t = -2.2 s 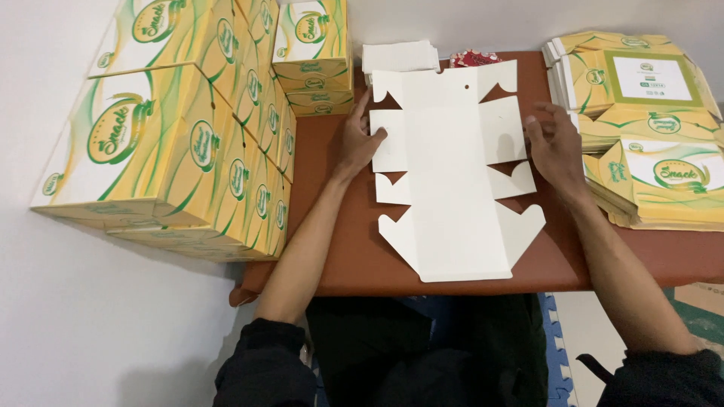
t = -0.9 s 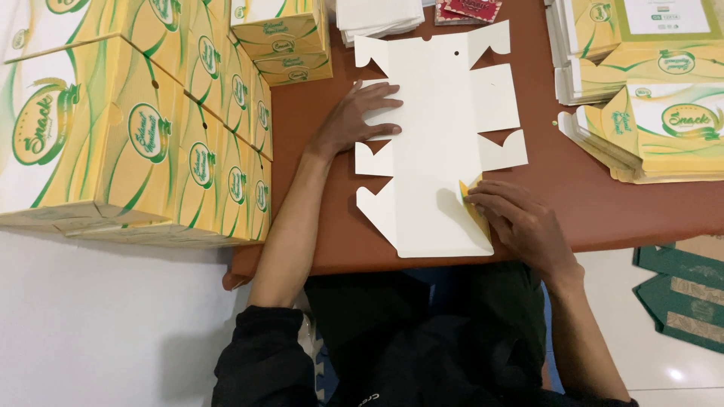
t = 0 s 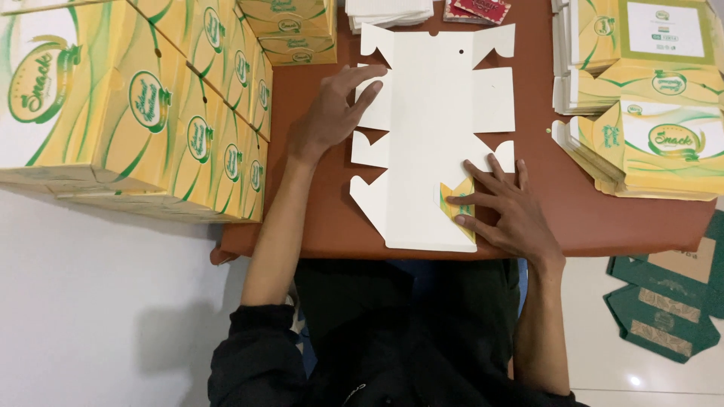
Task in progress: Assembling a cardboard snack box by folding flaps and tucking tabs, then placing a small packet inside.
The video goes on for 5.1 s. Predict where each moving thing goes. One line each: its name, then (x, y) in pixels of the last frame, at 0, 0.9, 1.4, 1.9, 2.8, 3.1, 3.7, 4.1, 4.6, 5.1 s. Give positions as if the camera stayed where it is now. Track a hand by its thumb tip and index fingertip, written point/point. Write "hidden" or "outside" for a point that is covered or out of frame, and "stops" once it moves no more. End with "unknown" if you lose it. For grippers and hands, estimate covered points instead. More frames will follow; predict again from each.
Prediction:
left hand: (380, 87)/(386, 71) (438, 238)/(414, 199) (427, 236)/(415, 198) (426, 235)/(412, 197) (445, 254)/(420, 195) (446, 254)/(421, 197) (446, 251)/(422, 196) (432, 232)/(424, 201) (423, 228)/(427, 198) (431, 233)/(424, 192)
right hand: (456, 225)/(452, 204) (454, 222)/(452, 207) (452, 223)/(451, 209) (454, 222)/(453, 209) (455, 220)/(453, 202) (453, 217)/(452, 201) (454, 219)/(453, 201) (457, 223)/(455, 206) (453, 234)/(452, 205) (452, 243)/(452, 202)

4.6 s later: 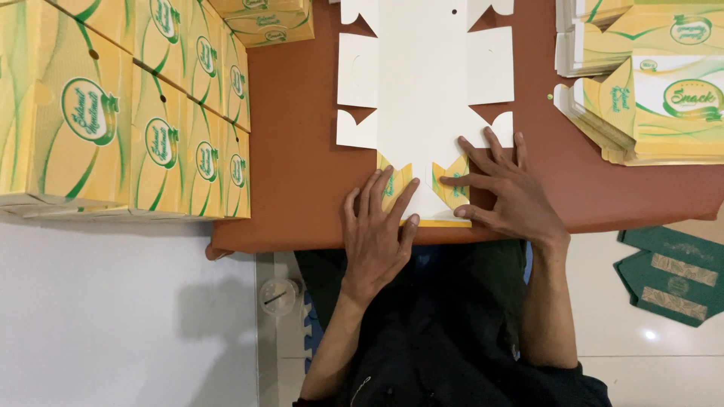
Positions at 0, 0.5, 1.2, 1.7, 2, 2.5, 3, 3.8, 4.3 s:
white and yellow cardboard snack box: (424, 104) (427, 106) (428, 106) (430, 103) (427, 104) (437, 129) (433, 127) (428, 112) (451, 115)
left hand: (415, 214)/(418, 181) (423, 219)/(414, 175) (373, 204)/(370, 181) (372, 206)/(368, 178) (370, 210)/(366, 180) (382, 225)/(381, 200) (385, 231)/(381, 203) (434, 168)/(414, 137) (373, 162)/(379, 147)
right hand: (448, 218)/(448, 185) (447, 228)/(447, 183) (479, 193)/(490, 169) (478, 197)/(491, 171) (479, 195)/(490, 168) (490, 205)/(507, 178) (453, 172)/(447, 160) (445, 165)/(442, 144) (512, 157)/(531, 131)

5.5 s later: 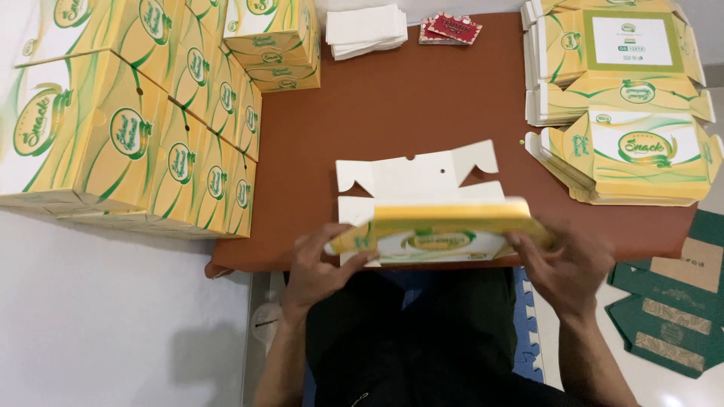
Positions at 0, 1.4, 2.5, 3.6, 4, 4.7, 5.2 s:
white and yellow cardboard snack box: (424, 220) (415, 184) (421, 166) (418, 173) (420, 173) (425, 209) (414, 202)
left hand: (373, 255)/(352, 229) (417, 215)/(399, 168) (391, 189)/(377, 162) (425, 219)/(420, 176) (425, 218)/(420, 175) (403, 262)/(418, 214) (408, 224)/(401, 187)
right hand: (514, 232)/(538, 217) (419, 203)/(439, 159) (458, 187)/(475, 164) (428, 239)/(426, 182) (425, 236)/(428, 180) (440, 190)/(428, 167) (458, 247)/(458, 225)

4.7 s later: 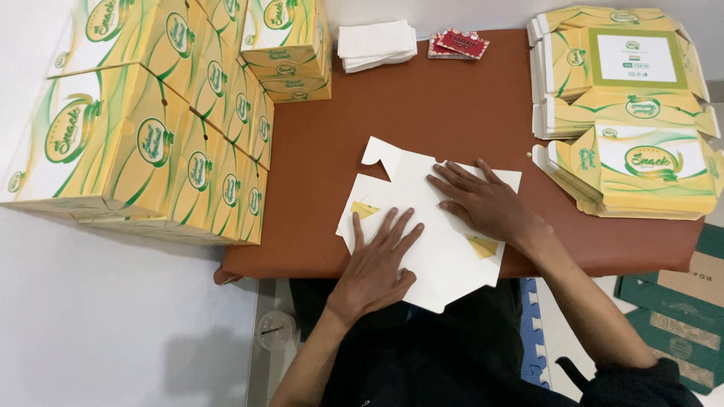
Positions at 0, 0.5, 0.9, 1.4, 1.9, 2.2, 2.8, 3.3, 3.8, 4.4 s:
white and yellow cardboard snack box: (428, 220) (417, 213) (432, 204) (435, 174) (432, 173) (425, 167) (415, 172) (415, 167) (425, 168) (425, 160)
left hand: (406, 272)/(421, 225) (411, 235)/(404, 199) (394, 214)/(452, 175) (383, 142)/(435, 106) (395, 234)/(386, 196) (393, 230)/(385, 193) (376, 245)/(353, 217) (415, 252)/(401, 218) (386, 243)/(370, 207) (408, 217)/(390, 216)
right hand: (443, 202)/(430, 179) (460, 257)/(460, 235) (434, 277)/(437, 256) (422, 266)/(416, 239) (453, 256)/(461, 240) (480, 246)/(507, 221) (441, 249)/(444, 229) (443, 252)/(456, 214) (464, 246)/(461, 224) (452, 210)/(455, 209)

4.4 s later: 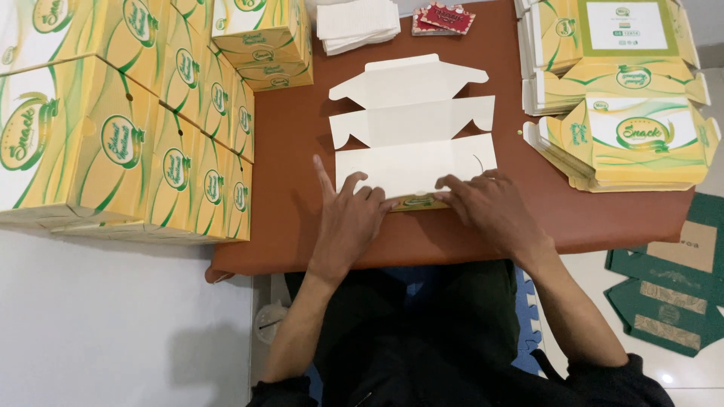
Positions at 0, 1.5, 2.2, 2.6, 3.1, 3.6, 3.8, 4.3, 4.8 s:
white and yellow cardboard snack box: (413, 141) (417, 154) (413, 150) (413, 147) (413, 144) (416, 140) (414, 140) (405, 181) (449, 126)
left hand: (397, 203)/(379, 202) (431, 234)/(424, 189) (430, 237)/(424, 186) (364, 173)/(363, 147) (362, 124)/(362, 121) (433, 196)/(407, 157) (428, 201)/(392, 148) (343, 211)/(341, 183) (369, 119)/(370, 96)
right hand: (443, 193)/(446, 192) (484, 171)/(484, 140) (448, 174)/(433, 144) (438, 180)/(427, 155) (432, 182)/(429, 157) (432, 186)/(429, 156) (436, 192)/(432, 152) (504, 136)/(514, 101) (549, 156)/(554, 143)

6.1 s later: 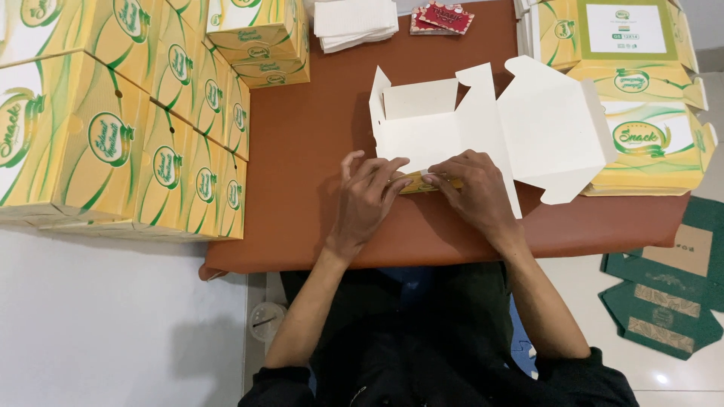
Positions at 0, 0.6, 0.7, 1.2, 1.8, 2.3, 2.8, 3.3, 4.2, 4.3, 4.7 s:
white and yellow cardboard snack box: (469, 138) (473, 138) (472, 137) (473, 137) (465, 128) (456, 128) (461, 129) (427, 127) (387, 172) (385, 170) (379, 143)
left hand: (409, 178)/(407, 162) (422, 185)/(416, 174) (421, 186)/(419, 177) (424, 183)/(421, 178) (426, 184)/(422, 179) (425, 183)/(423, 179) (417, 186)/(423, 180) (439, 231)/(434, 194) (410, 246)/(411, 229) (410, 215)/(408, 217) (412, 180)/(425, 149)
right hand: (434, 177)/(432, 174) (438, 180)/(431, 168) (436, 180)/(430, 160) (526, 203)/(497, 178) (469, 168)/(470, 158) (456, 179)/(459, 175) (440, 187)/(436, 180) (434, 197)/(441, 190) (452, 136)/(438, 139) (471, 136)/(448, 140) (451, 173)/(454, 167)

